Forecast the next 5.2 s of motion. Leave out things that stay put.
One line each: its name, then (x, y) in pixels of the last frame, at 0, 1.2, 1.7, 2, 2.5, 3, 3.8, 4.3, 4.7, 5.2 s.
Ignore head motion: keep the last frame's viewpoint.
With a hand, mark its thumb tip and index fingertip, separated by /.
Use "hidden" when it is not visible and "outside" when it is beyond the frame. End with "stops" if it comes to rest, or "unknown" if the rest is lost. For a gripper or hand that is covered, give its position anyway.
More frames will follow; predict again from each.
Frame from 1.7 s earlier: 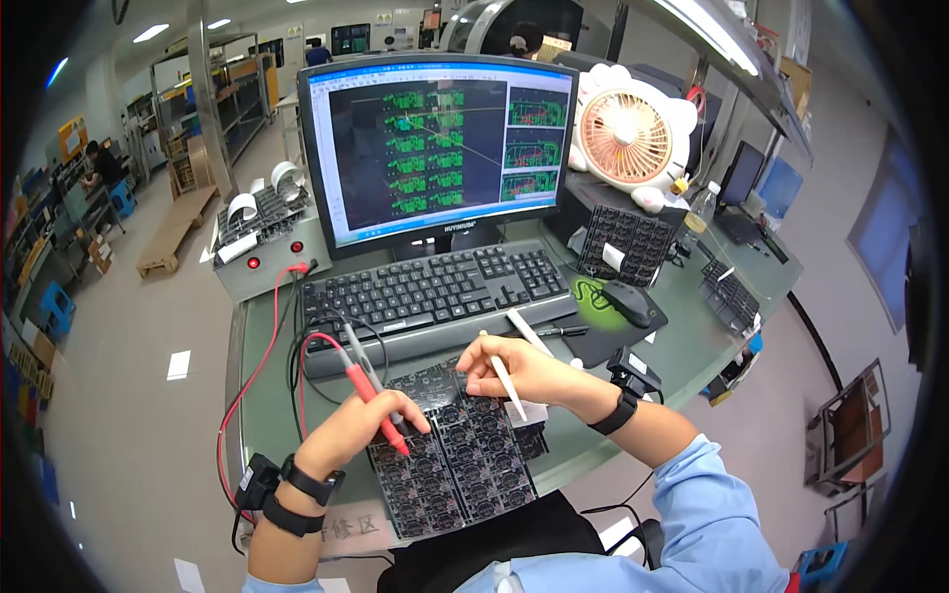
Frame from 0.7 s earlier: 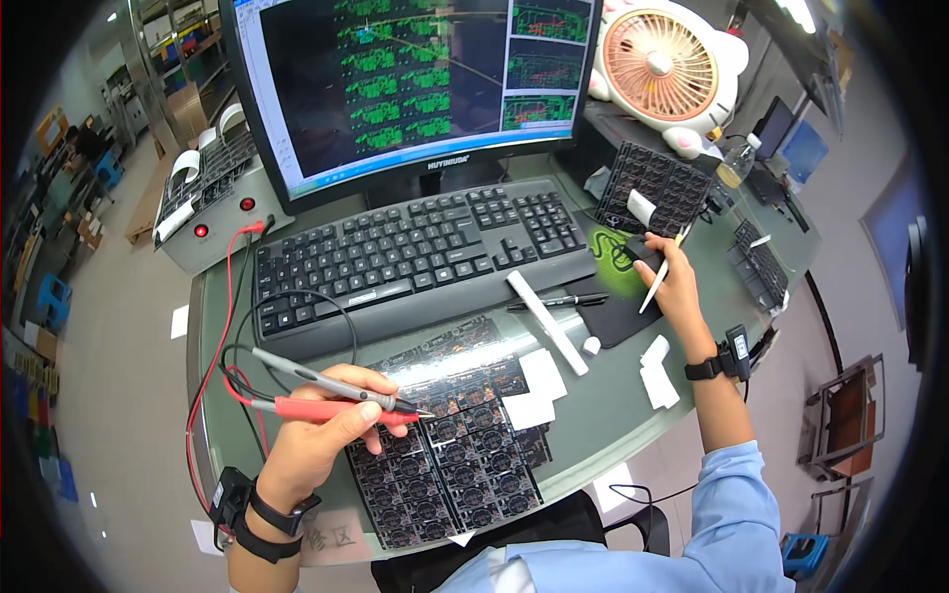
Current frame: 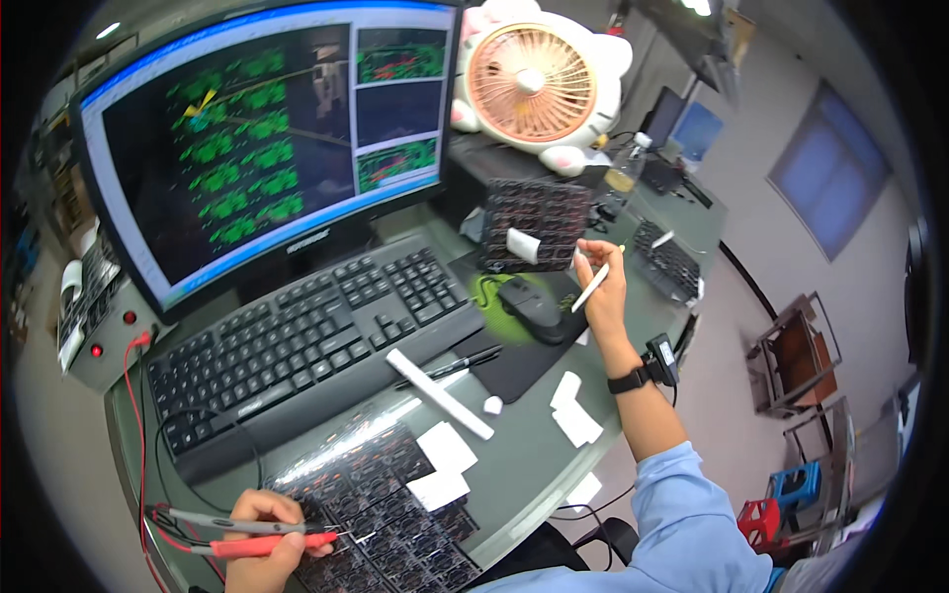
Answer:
red and grey test probes: (255, 537) (260, 521) (223, 505) (183, 480) (202, 466) (238, 489) (261, 514) (275, 517) (280, 519) (280, 527)
white craft knife with yellow tip: (596, 280) (589, 236) (590, 239) (599, 233) (553, 325) (542, 320) (557, 320) (561, 318) (560, 315) (568, 320)
black circuit board panel with paper slip: (535, 227) (543, 220) (543, 214) (549, 206) (540, 217) stops
left hand: (298, 533)/(285, 518) (297, 516)/(291, 503) (250, 492)/(266, 513) (183, 448)/(204, 479) (224, 452)/(234, 455) (285, 487)/(279, 471) (317, 517)/(308, 506) (326, 524)/(317, 510) (331, 524)/(320, 509) (335, 531)/(321, 515)
right hand: (571, 259)/(583, 244) (571, 219)/(582, 211) (579, 221)/(597, 203) (590, 214)/(602, 200) (528, 300)/(530, 285) (521, 316)/(528, 276) (532, 313)/(538, 282) (535, 309)/(540, 280) stops

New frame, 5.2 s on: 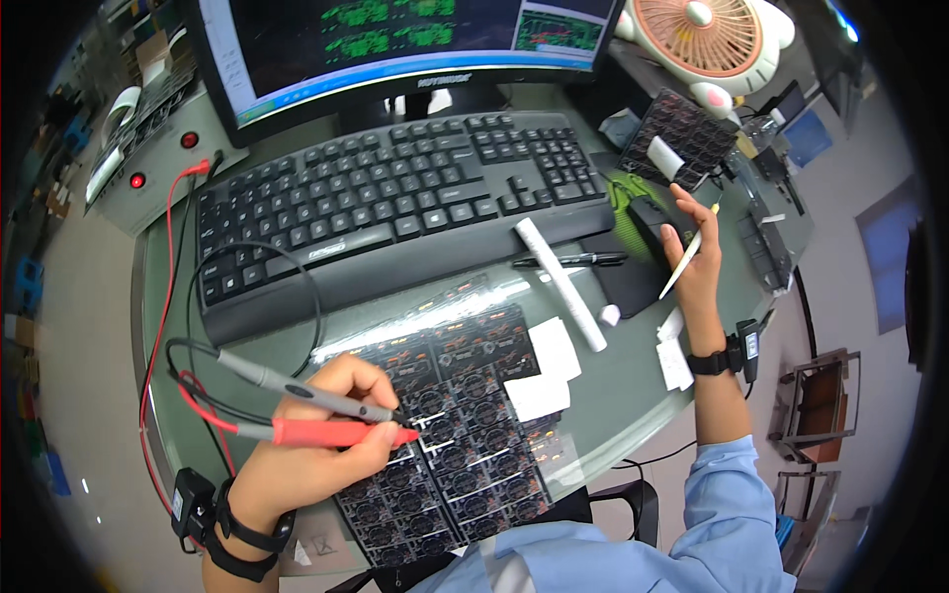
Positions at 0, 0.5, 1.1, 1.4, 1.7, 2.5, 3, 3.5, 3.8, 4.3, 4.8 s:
red and grey test probes: (325, 418) (332, 422) (326, 413) (329, 411) (320, 404) (323, 446) (337, 445) (333, 443) (300, 401) (275, 472) (313, 460)
white craft knife with yellow tip: (688, 255) (687, 242) (638, 296) (610, 309) (658, 321) (553, 413) (527, 423) (531, 421) (570, 377) (541, 341) (607, 452)
white paint marker: (560, 285) (560, 285) (560, 285) (561, 273) (584, 265) (538, 387) (522, 405) (528, 402) (551, 337) (522, 308) (551, 373)
black circuit board panel with paper slip: (437, 471) (437, 471) (437, 471) (437, 471) (437, 471) (444, 474) (440, 475) (440, 474) (443, 471) (426, 454) (456, 505)
left hand: (398, 433)/(383, 410) (402, 431)/(386, 411) (395, 425)/(384, 403) (399, 425)/(386, 403) (388, 417)/(382, 407) (369, 471)/(392, 508) (385, 473)/(403, 504) (383, 469)/(402, 502) (350, 421)/(388, 444) (309, 451)/(317, 471) (365, 445)/(367, 454)
right hand: (663, 227)/(678, 204) (670, 212)/(676, 197) (598, 285)/(606, 255) (573, 308)/(578, 267) (578, 317)/(575, 234) (479, 417)/(507, 394) (457, 434)/(485, 411) (463, 426)/(492, 405) (493, 366)/(510, 356) (483, 322)/(494, 321) (532, 412)/(481, 376)

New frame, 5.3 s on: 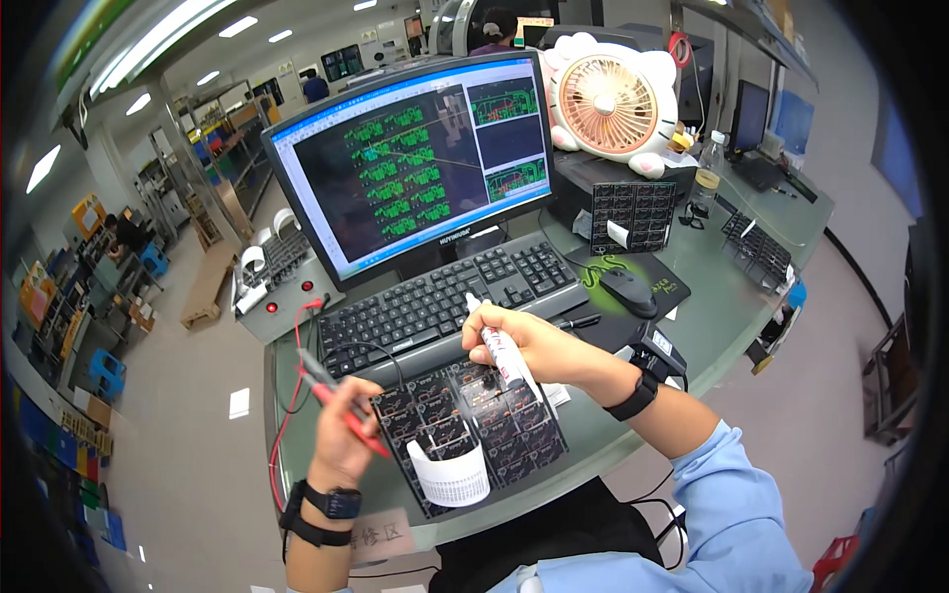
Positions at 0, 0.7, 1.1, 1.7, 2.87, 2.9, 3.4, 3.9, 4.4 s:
red and grey test probes: (338, 403) (410, 454) (413, 450) (413, 453) (421, 452) (422, 451) (415, 454) stops
white craft knife with yellow tip: (523, 371) (544, 382) (513, 419) (524, 399) (585, 320) (592, 318) (537, 443) (543, 454) (543, 451)
white paint marker: (495, 341) (545, 371) (519, 416) (521, 395) (571, 320) (562, 324) (553, 361) stops
black circuit board panel with paper slip: (469, 433) (485, 445) (484, 444) (485, 443) (489, 442) (490, 441) (477, 433) stops
left hand: (351, 382)/(378, 392) (432, 445)/(466, 480) (434, 441)/(469, 477) (437, 445)/(460, 485) (448, 448)/(458, 476) (447, 447)/(458, 476) (445, 448)/(461, 482) stops
right hand: (469, 358)/(472, 350) (489, 382)/(489, 378) (473, 427)/(485, 412) (478, 402)/(490, 394) (546, 313)/(561, 310) (545, 318)/(552, 316) (502, 456)/(504, 437) (506, 460)/(510, 449) (507, 456)/(514, 445)

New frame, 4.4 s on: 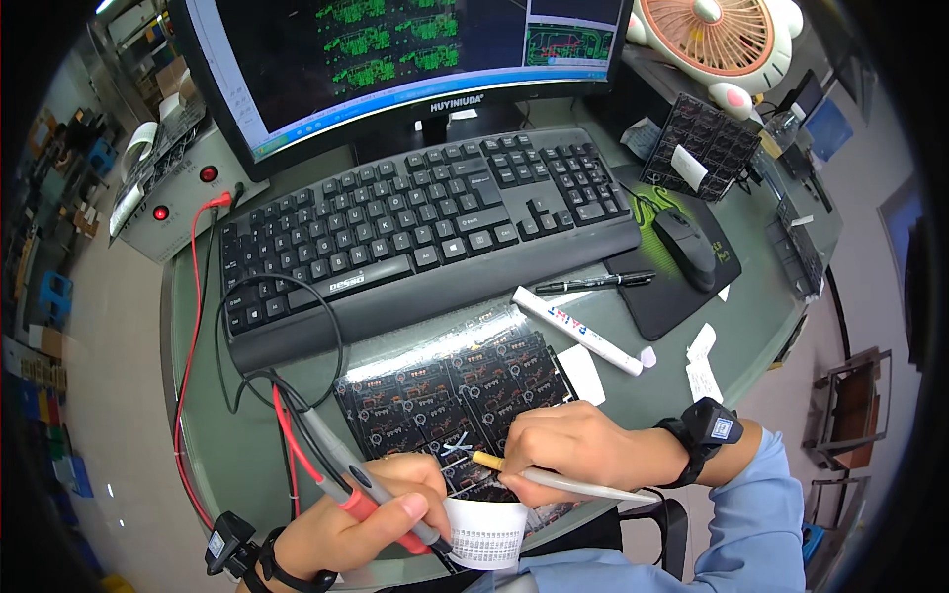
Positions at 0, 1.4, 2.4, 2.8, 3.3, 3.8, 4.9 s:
red and grey test probes: (366, 495) (368, 457) (334, 475) (272, 445) (276, 418) (279, 431) (282, 437)
white craft knife with yellow tip: (560, 482) (616, 247) (563, 315) (595, 341) (590, 350) (591, 353) (596, 359)
black circuit board panel with paper slip: (466, 445) (488, 472) (476, 441) (498, 451) stops
left hand: (421, 499)/(446, 534) (403, 455)/(428, 492) (376, 474)/(407, 496) (277, 421)/(345, 454) (268, 385)/(320, 386) (328, 422)/(315, 405) (331, 429)/(312, 408)
right hand: (505, 479)/(519, 469) (591, 223)/(592, 206) (495, 313)/(497, 299) (531, 360)/(546, 348) (537, 380)/(557, 357) (538, 382)/(556, 360) (544, 385)/(556, 361)

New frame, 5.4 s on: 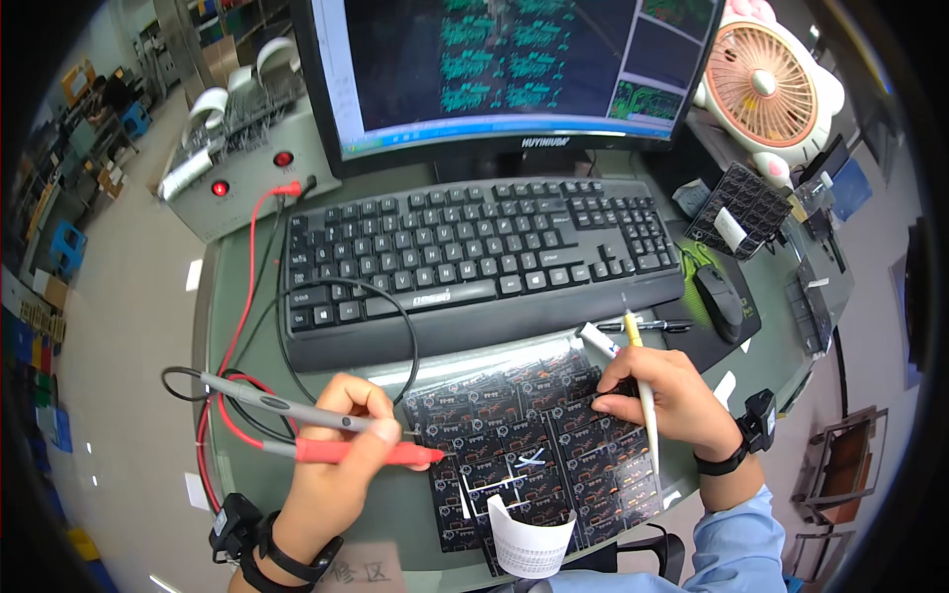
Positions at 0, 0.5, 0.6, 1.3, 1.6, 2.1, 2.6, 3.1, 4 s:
red and grey test probes: (338, 436) (355, 392) (346, 395) (365, 360) (374, 360) (359, 492) (410, 430) (316, 430) (397, 427)
white craft knife with yellow tip: (645, 388) (673, 372) (678, 366) (669, 380) (687, 374) (614, 407) (656, 361) (622, 397) (589, 433)
black circuit board panel with paper slip: (552, 466) (617, 507) (622, 508) (597, 535) (614, 526) (566, 586) (571, 547) (518, 551) (503, 507)
left hand: (384, 426)/(386, 422) (369, 371)/(405, 357) (356, 369)/(400, 354) (408, 362)/(434, 366) (399, 356)/(424, 355) (486, 525)/(551, 459) (457, 432)/(489, 456) (323, 399)/(389, 422) (467, 439)/(453, 414)
right hand: (598, 411)/(611, 389) (626, 382)/(623, 367) (631, 373)/(627, 360) (619, 374)/(617, 358) (642, 364)/(641, 352) (566, 399)/(556, 380) (604, 348)/(584, 360) (565, 397)/(564, 411) (545, 433)/(566, 418)

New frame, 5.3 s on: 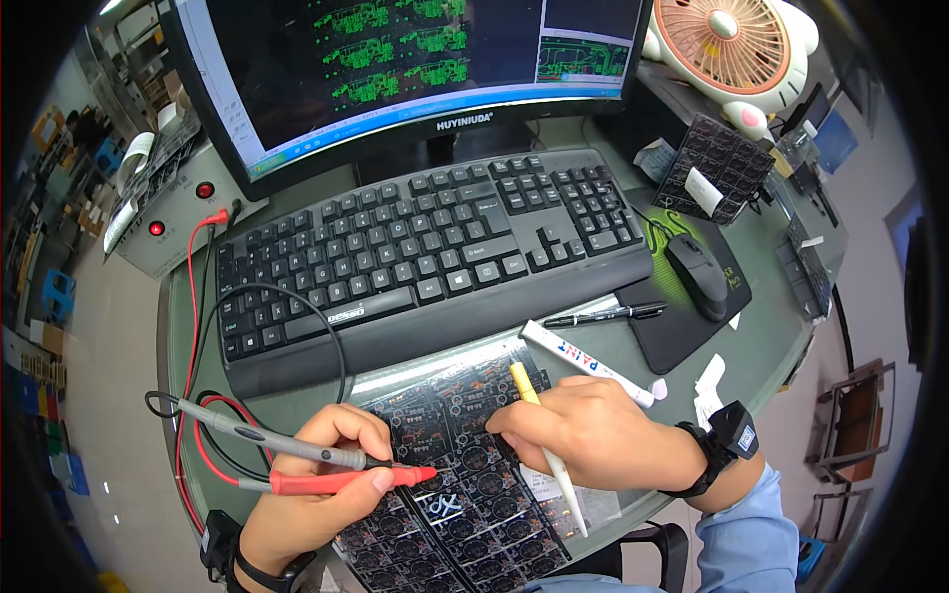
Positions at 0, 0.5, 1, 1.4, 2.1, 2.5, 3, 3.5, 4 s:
red and grey test probes: (323, 467) (325, 465) (326, 466) (321, 462) (260, 449) (315, 497) (316, 501) (349, 464) (348, 468)
white craft knife with yellow tip: (547, 445) (548, 446) (547, 447) (547, 443) (613, 363) (578, 436) (582, 460) (548, 430) (563, 428)
white paint marker: (587, 363) (587, 363) (587, 363) (587, 363) (563, 341) (516, 365) (529, 392) (532, 388) (547, 380)
black circuit board panel with paper slip: (442, 519) (443, 521) (446, 522) (445, 524) (443, 559) (450, 566) (444, 562) (451, 529) (450, 529)
left hand: (393, 475)/(378, 454) (392, 473)/(374, 449) (395, 476)/(380, 455) (386, 470)/(373, 448) (290, 438)/(319, 445) (373, 525)/(450, 528) (372, 532)/(404, 557) (389, 490)/(408, 527) (391, 495)/(407, 530)
right hand: (531, 444)/(521, 432) (531, 444)/(533, 438) (529, 448)/(534, 442) (518, 441)/(508, 432) (590, 376)/(594, 339) (492, 447)/(489, 365) (497, 441)/(509, 414) (487, 436)/(509, 415) (503, 416)/(528, 405)

